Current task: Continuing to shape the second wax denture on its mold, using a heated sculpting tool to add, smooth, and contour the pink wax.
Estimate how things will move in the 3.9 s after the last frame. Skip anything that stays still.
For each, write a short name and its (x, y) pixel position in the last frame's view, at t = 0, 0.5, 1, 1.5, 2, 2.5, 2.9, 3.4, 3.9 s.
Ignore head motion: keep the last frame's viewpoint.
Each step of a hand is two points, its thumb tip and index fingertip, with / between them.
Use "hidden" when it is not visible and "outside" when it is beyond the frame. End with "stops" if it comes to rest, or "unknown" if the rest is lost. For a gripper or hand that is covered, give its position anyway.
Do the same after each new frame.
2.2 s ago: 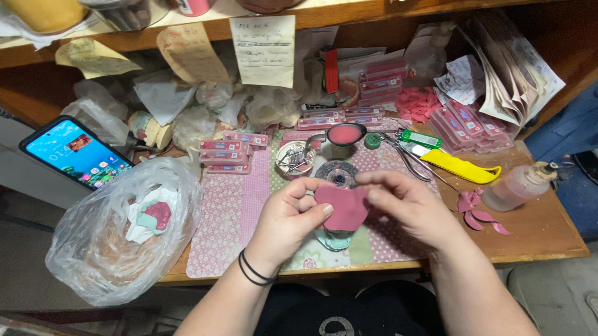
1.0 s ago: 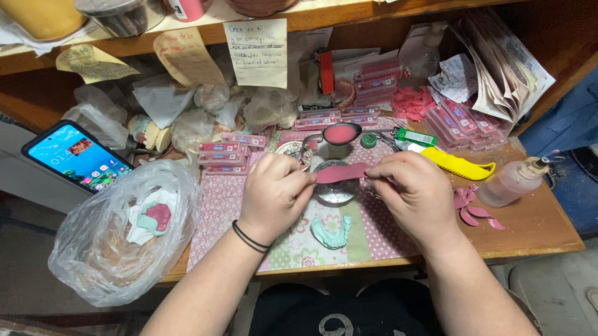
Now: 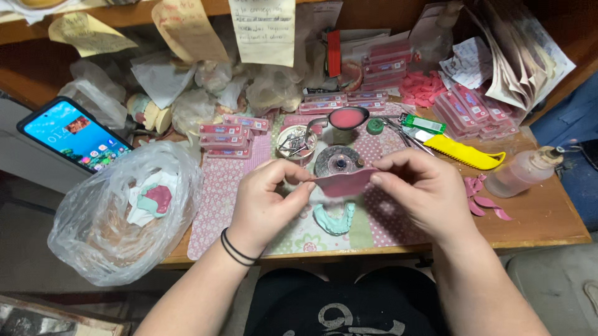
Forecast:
pink wax sheet: (344, 183) (338, 218) (335, 218) (333, 218) (335, 219) (335, 218) (336, 218) (344, 217) (343, 217)
left hand: (310, 187)/(309, 180) (316, 207)/(313, 200) (316, 208)/(315, 205) (307, 203)/(312, 198) (301, 213)/(320, 207) (312, 216)/(323, 220) (308, 218)/(323, 219) (345, 236)/(340, 221) (334, 228)/(340, 224)
right hand: (373, 175)/(377, 163) (359, 205)/(362, 194) (352, 204)/(355, 198) (357, 202)/(348, 197) (365, 205)/(346, 197) (367, 207)/(350, 211) (366, 207)/(352, 213) (373, 202)/(355, 191) (371, 205)/(354, 197)

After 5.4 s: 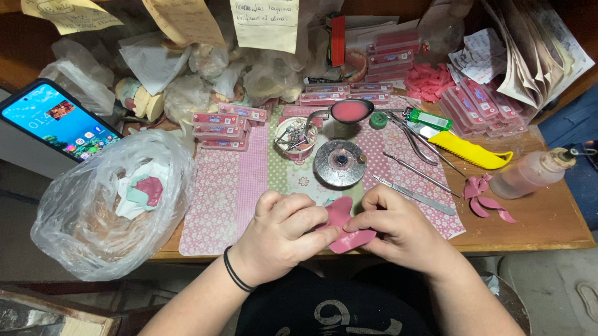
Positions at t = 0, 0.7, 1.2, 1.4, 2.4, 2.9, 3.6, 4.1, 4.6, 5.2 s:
pink wax sheet: (343, 227) (338, 223) (340, 228) (333, 222) (316, 213) stops
flat-handled steel scalpel: (418, 197) (418, 197) (418, 197) (418, 197) (408, 194) (366, 239) (346, 232) (350, 232) (353, 232) (356, 235)
left hand: (331, 230)/(337, 232) (328, 226)/(330, 197) (331, 222)/(341, 204) (323, 222)/(331, 200) (307, 207)/(304, 196) (307, 207)/(305, 189) (307, 207)/(303, 188) (310, 208)/(305, 189) stops
right hand: (352, 238)/(345, 226) (359, 270)/(355, 209) (350, 212)/(364, 212) (368, 204)/(379, 198) (412, 218)/(399, 200) (366, 242)/(370, 236) (348, 242)/(348, 237) (350, 239)/(348, 236) (352, 240)/(351, 237) (355, 242)/(358, 241)

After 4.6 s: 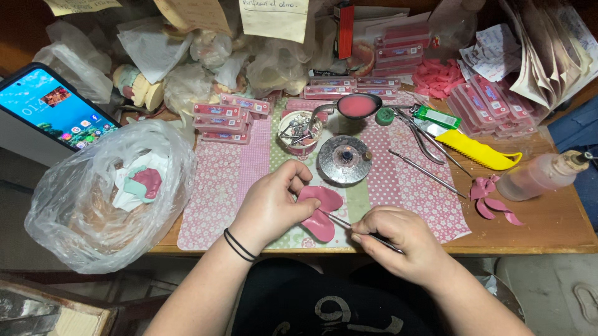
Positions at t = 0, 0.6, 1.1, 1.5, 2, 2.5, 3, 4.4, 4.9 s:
pink wax sheet: (318, 211) (318, 211) (317, 209) (316, 204) (326, 208) (332, 214) (336, 213) (341, 226) (350, 225)
flat-handled steel scalpel: (363, 232) (364, 236) (413, 241) (418, 195) (451, 216) stops
left hand: (317, 204)/(306, 184) (316, 204)/(306, 185) (314, 202)/(305, 185) (306, 197)/(304, 180) (316, 203)/(315, 179) (324, 207)/(322, 185) (327, 213)/(324, 187) (331, 219)/(330, 191) (331, 230)/(346, 222)
right hand: (357, 239)/(356, 236) (361, 241)/(363, 240) (393, 241)/(387, 233) (425, 219)/(413, 215) (349, 214)/(351, 204) (348, 208)/(359, 212) (343, 203)/(362, 205) (344, 217)/(344, 201) (349, 215)/(351, 198)

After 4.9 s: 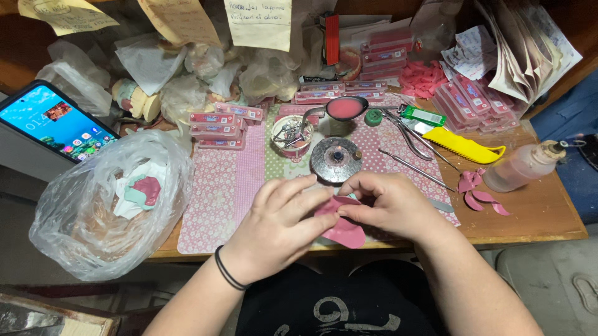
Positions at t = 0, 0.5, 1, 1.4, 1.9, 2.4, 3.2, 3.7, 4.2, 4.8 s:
pink wax sheet: (341, 221) (336, 210) (335, 208) (334, 208) (333, 207) (332, 202) (331, 205) (334, 204) (343, 193) (341, 192)
left hand: (322, 225)/(336, 218) (325, 214)/(325, 216) (328, 212)/(330, 212) (322, 211)/(329, 211) (325, 213)/(326, 209) (327, 245)/(313, 186) (324, 209)/(323, 176) (326, 206)/(323, 177) (339, 218)/(336, 204) (338, 220)/(335, 202)
right hand: (341, 213)/(342, 196) (381, 204)/(381, 191) (346, 223)/(355, 208) (346, 222)/(351, 205) (341, 225)/(349, 206) (343, 220)/(362, 212) (336, 222)/(339, 208) (336, 227)/(341, 213) (344, 227)/(348, 205) (347, 227)/(352, 206)

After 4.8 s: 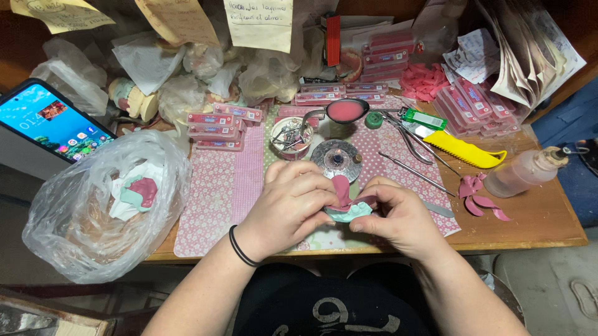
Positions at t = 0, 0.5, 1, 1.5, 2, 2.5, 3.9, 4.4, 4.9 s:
pink wax sheet: (342, 193) (340, 194) (339, 208) (341, 221) (339, 217) (327, 237) (326, 193) (327, 181) (320, 172)
mint green dental mold: (349, 213) (350, 212) (346, 219) hidden hidden hidden hidden (309, 164) (301, 156)
plastic squeeze-bottle alcohol torch: (520, 173) (520, 173) (520, 173) (520, 173) (520, 173) (520, 173) (520, 173) (524, 178) (362, 208)
left hand: (339, 222)/(336, 204) (334, 216)/(334, 201) (336, 220)/(333, 210) (340, 224)/(336, 213) (337, 224)/(332, 217) (324, 217)/(333, 181) (318, 187)/(321, 172) (315, 173)/(313, 161) (310, 164)/(301, 154)
right hand: (347, 229)/(353, 208) (349, 227)/(354, 207) (337, 234)/(345, 210) (336, 231)/(345, 220) (336, 226)/(341, 215) (338, 249)/(328, 240) (409, 209)/(418, 209) (492, 183)/(540, 170) (341, 232)/(369, 190)

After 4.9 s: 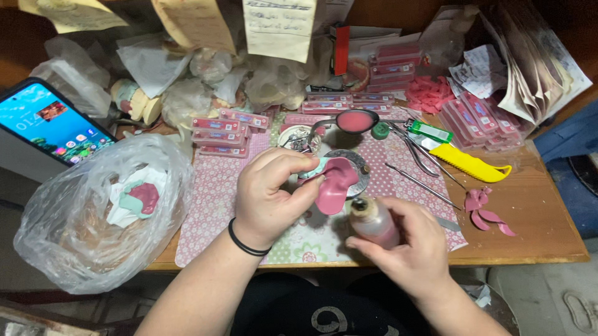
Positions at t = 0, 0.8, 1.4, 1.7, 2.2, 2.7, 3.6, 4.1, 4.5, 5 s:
mint green dental mold: (315, 168) (308, 164) (308, 163) (308, 163) (309, 167) (309, 167) (315, 176) (316, 187) (317, 186) (317, 177)
plastic squeeze-bottle alcohol torch: (374, 222) (376, 219) (379, 216) (370, 211) (469, 182) (471, 174) stops
left hand: (323, 176)/(315, 166) (317, 170)/(310, 162) (317, 168)/(310, 161) (318, 168)/(311, 160) (317, 170)/(312, 162) (316, 172)/(313, 164) (325, 179)/(318, 172) (329, 182)/(322, 175) (329, 180)/(322, 176) (329, 179)/(321, 170)
right hand: (350, 245)/(379, 203) (356, 236)/(381, 204) (360, 233)/(383, 202) (350, 228)/(372, 194) (444, 190)/(479, 174) (460, 181)/(492, 158) (329, 219)/(331, 192) (334, 224)/(333, 205) (335, 209)/(331, 202) (387, 201)/(396, 179)

